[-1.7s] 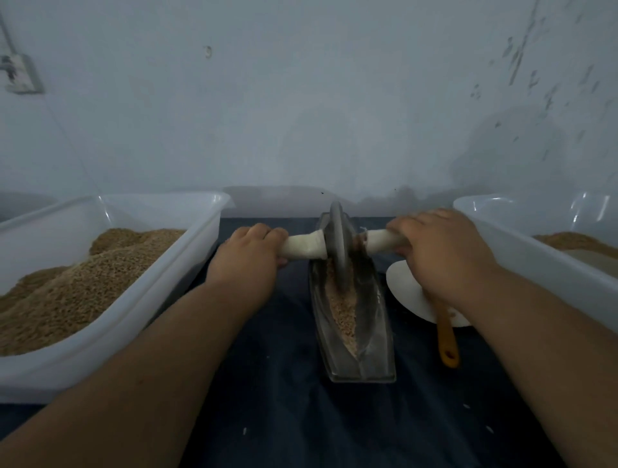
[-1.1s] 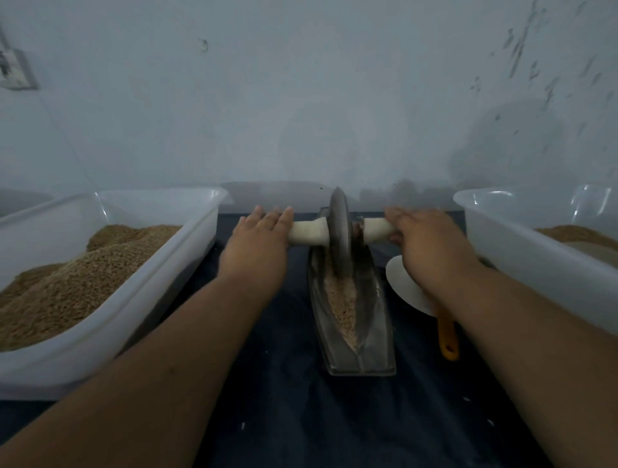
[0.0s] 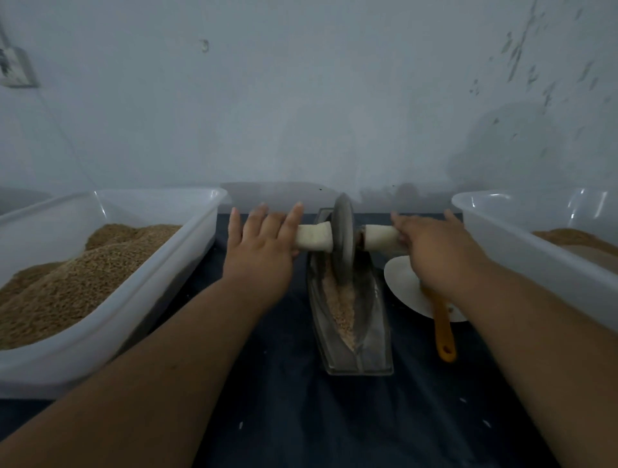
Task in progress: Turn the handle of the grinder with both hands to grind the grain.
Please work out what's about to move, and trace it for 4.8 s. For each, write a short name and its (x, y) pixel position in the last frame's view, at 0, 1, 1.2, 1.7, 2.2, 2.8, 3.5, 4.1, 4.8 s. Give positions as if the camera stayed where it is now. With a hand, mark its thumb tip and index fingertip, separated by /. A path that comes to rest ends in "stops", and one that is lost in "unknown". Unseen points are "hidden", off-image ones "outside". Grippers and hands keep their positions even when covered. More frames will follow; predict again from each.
metal grinding wheel with white handles: (344, 237) (348, 248) (346, 230) (350, 256) (344, 237) (350, 272) (334, 237) (349, 264) (344, 248)
left hand: (297, 244)/(294, 199) (303, 248)/(294, 211) (276, 247)/(284, 220) (291, 256)/(298, 238) (286, 232)/(291, 206) (285, 289)/(284, 264) (294, 257)/(281, 215) (296, 259)/(288, 255) (300, 256)/(285, 236)
right hand: (416, 250)/(393, 207) (427, 259)/(403, 223) (406, 241)/(396, 223) (411, 271)/(408, 259) (415, 248)/(394, 215) (418, 293)/(417, 277) (394, 247)/(383, 209) (402, 283)/(392, 268) (387, 263)/(399, 242)

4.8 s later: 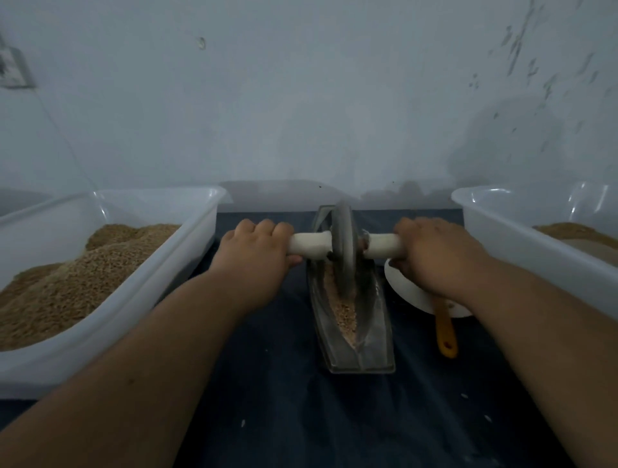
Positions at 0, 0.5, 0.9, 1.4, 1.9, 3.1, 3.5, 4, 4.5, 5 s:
metal grinding wheel with white handles: (344, 245) (350, 253) (338, 242) (351, 269) (338, 237) (340, 246) (352, 270) (339, 242) (351, 272) (339, 239)
left hand: (300, 254)/(285, 234) (303, 255)/(285, 243) (297, 253)/(284, 232) (304, 267)/(296, 252) (292, 271)/(282, 243) (300, 256)/(291, 234) (301, 269)/(295, 251) (295, 268)/(285, 246) (298, 275)/(290, 261) (296, 259)/(285, 237)
right hand: (387, 259)/(399, 238) (393, 274)/(405, 256) (378, 263)/(382, 229) (401, 290)/(398, 276) (384, 266)/(387, 235) (385, 261)/(387, 242) (400, 295)/(408, 280) (395, 264)/(392, 240) (403, 302)/(409, 286) (376, 244)/(382, 231)

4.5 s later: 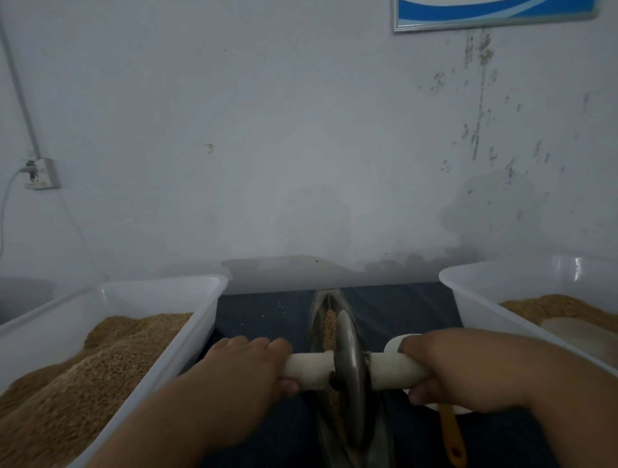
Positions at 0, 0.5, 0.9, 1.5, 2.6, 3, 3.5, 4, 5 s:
metal grinding wheel with white handles: (351, 371) (337, 328) (349, 370) (335, 332) (336, 335) (350, 377) (334, 332) (348, 375) (349, 374)
left hand: (298, 377)/(289, 361) (296, 352)/(285, 329) (299, 375)/(285, 363) (297, 347)/(286, 325) (298, 354)/(287, 327) (301, 385)/(284, 373) (297, 346)/(287, 323) (301, 380)/(286, 373) (302, 390)/(287, 377)
right hand: (405, 402)/(409, 382) (374, 332)/(378, 317) (402, 396)/(403, 377) (387, 354)/(385, 330) (384, 348)/(383, 329) (402, 399)/(416, 388) (385, 354)/(381, 326) (397, 397)/(406, 384) (397, 398)/(409, 385)

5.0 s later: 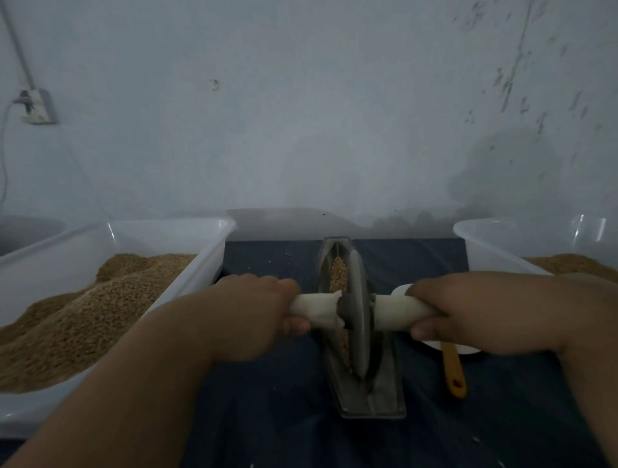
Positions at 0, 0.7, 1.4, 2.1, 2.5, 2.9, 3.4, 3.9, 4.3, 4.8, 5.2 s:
metal grinding wheel with white handles: (357, 311) (352, 303) (345, 281) (346, 288) (348, 289) (354, 313) (344, 280) (355, 311) (346, 276) (358, 316) (346, 274)
left hand: (310, 322)/(295, 311) (313, 313)/(288, 311) (310, 292)/(296, 266) (308, 296)/(298, 281) (310, 299)/(297, 281) (308, 321)/(287, 322) (309, 290)/(297, 268) (310, 323)/(289, 317) (304, 289)/(292, 265) (309, 318)/(304, 310) (307, 282)/(296, 265)
right hand: (404, 334)/(416, 324) (391, 322)/(401, 308) (378, 295)/(381, 273) (387, 292)/(383, 281) (382, 304)/(383, 283) (402, 323)/(401, 317) (380, 291)/(382, 269) (399, 325)/(405, 320) (387, 283)/(384, 263) (407, 337)/(396, 313) (386, 282)/(383, 263)

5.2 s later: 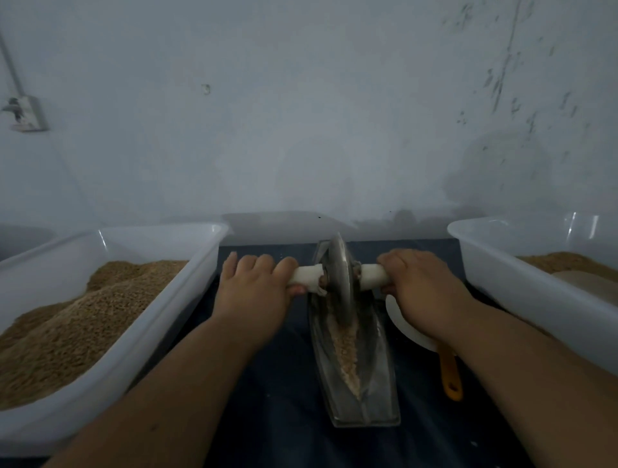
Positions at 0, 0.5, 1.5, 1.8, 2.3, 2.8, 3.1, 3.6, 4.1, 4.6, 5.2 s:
metal grinding wheel with white handles: (341, 277) (351, 317) (349, 314) (345, 279) (352, 312) (345, 274) (340, 278) (350, 313) (336, 276) (351, 313) (340, 292)
left hand: (301, 286)/(291, 269) (289, 328)/(280, 320) (292, 327)/(282, 316) (302, 286)/(288, 267) (297, 322)/(281, 312) (298, 283)/(286, 264) (293, 289)/(283, 266) (300, 324)/(277, 319) (297, 295)/(289, 265) (300, 318)/(275, 322) (296, 305)/(286, 289)
right hand: (381, 284)/(378, 265) (420, 340)/(415, 326) (406, 336)/(411, 316) (393, 289)/(389, 266) (418, 341)/(414, 318) (398, 285)/(391, 257) (391, 293)/(389, 258) (411, 326)/(420, 320) (390, 292)/(393, 261) (414, 329)/(426, 321) (399, 311)/(407, 290)

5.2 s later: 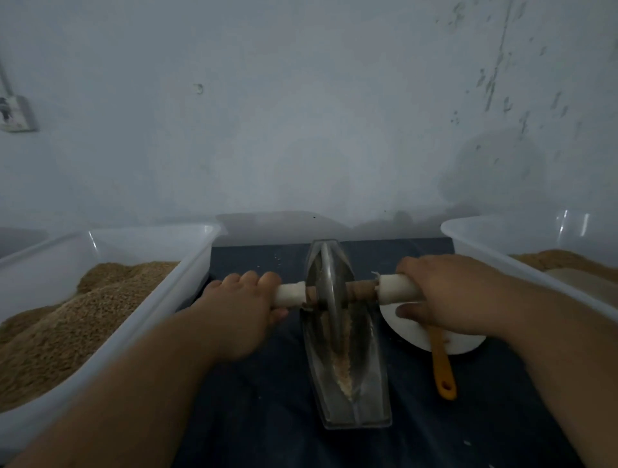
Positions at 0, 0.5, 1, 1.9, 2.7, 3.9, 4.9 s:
metal grinding wheel with white handles: (332, 292) (338, 292) (338, 295) (338, 290) (337, 289) (347, 315) (346, 319)
left hand: (288, 306)/(279, 289) (292, 292)/(281, 295) (294, 302)/(281, 288) (296, 299)/(284, 276) (294, 301)/(276, 290) (292, 329)/(277, 310) (287, 330)/(270, 325)
right hand: (392, 311)/(400, 289) (396, 311)/(406, 296) (397, 316)/(406, 295) (400, 309)/(408, 291) (398, 304)/(405, 289) (429, 351)/(429, 331) (432, 350)/(434, 330)

